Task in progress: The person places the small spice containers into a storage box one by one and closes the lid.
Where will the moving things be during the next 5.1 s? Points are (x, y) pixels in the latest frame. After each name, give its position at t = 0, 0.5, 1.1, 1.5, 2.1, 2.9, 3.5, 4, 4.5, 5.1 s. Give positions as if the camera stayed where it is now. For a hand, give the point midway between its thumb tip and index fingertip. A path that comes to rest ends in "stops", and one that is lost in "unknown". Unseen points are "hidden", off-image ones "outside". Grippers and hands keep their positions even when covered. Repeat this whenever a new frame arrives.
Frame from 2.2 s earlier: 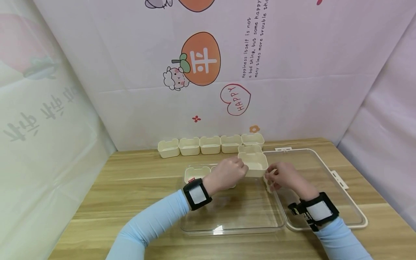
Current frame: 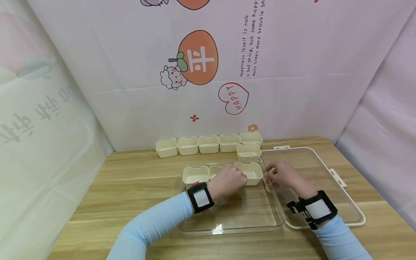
left hand: (242, 180) (242, 181) (242, 181) (242, 180) (242, 179) (245, 158) (245, 152) (249, 152) stops

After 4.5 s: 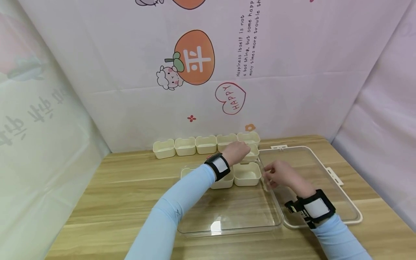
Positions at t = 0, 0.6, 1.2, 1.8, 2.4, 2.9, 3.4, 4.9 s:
small cream spice container: (252, 153) (252, 152) (252, 151) (251, 148) (247, 147) (239, 150) (235, 154) (226, 173)
left hand: (247, 154) (246, 154) (246, 153) (244, 151) (241, 153) (235, 157) (228, 162) (216, 182)

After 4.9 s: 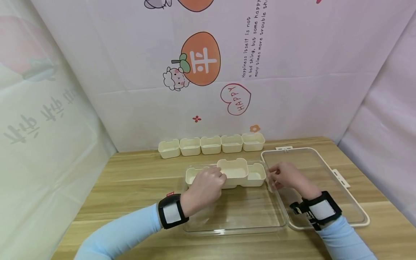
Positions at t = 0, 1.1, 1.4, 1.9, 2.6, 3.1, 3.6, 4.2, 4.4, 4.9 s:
small cream spice container: (232, 172) (216, 184) (211, 187) (206, 191) (202, 194) (202, 195) (201, 195) stops
left hand: (221, 181) (206, 193) (201, 197) (196, 200) (194, 202) stops

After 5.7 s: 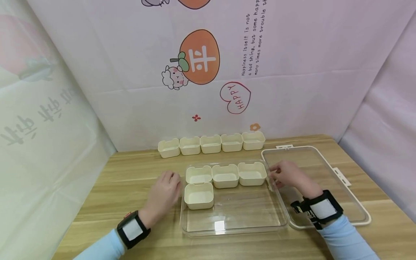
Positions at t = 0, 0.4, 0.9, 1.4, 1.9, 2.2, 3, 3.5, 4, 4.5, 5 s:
left hand: (183, 181) (179, 168) (176, 158) (171, 152) (168, 152) (168, 152) (168, 152) (167, 153) (168, 152) (169, 153) (174, 158)

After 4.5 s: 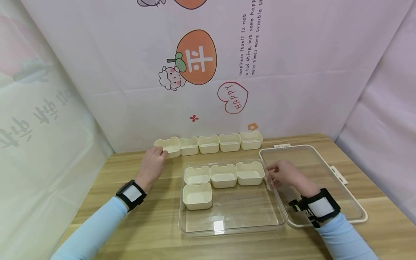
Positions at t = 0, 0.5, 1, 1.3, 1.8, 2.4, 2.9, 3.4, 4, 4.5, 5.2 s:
small cream spice container: (168, 147) (173, 150) (180, 150) (183, 153) (190, 156) (197, 160) (204, 164) (211, 169) (220, 175) (225, 178) (231, 184)
left hand: (167, 154) (172, 159) (177, 161) (180, 163) (188, 166) (193, 173) (201, 176) (207, 180) (214, 186) (217, 189) (221, 195)

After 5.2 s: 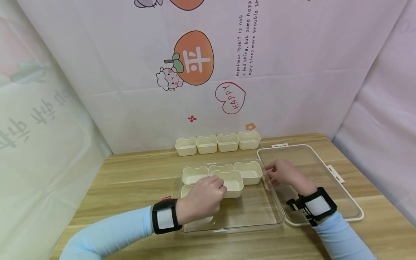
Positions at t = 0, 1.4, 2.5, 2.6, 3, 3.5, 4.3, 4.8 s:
small cream spice container: (228, 183) (228, 192) (227, 192) stops
left hand: (218, 194) (223, 200) (222, 199) (222, 198) (223, 199) (219, 198) (210, 175) (196, 158)

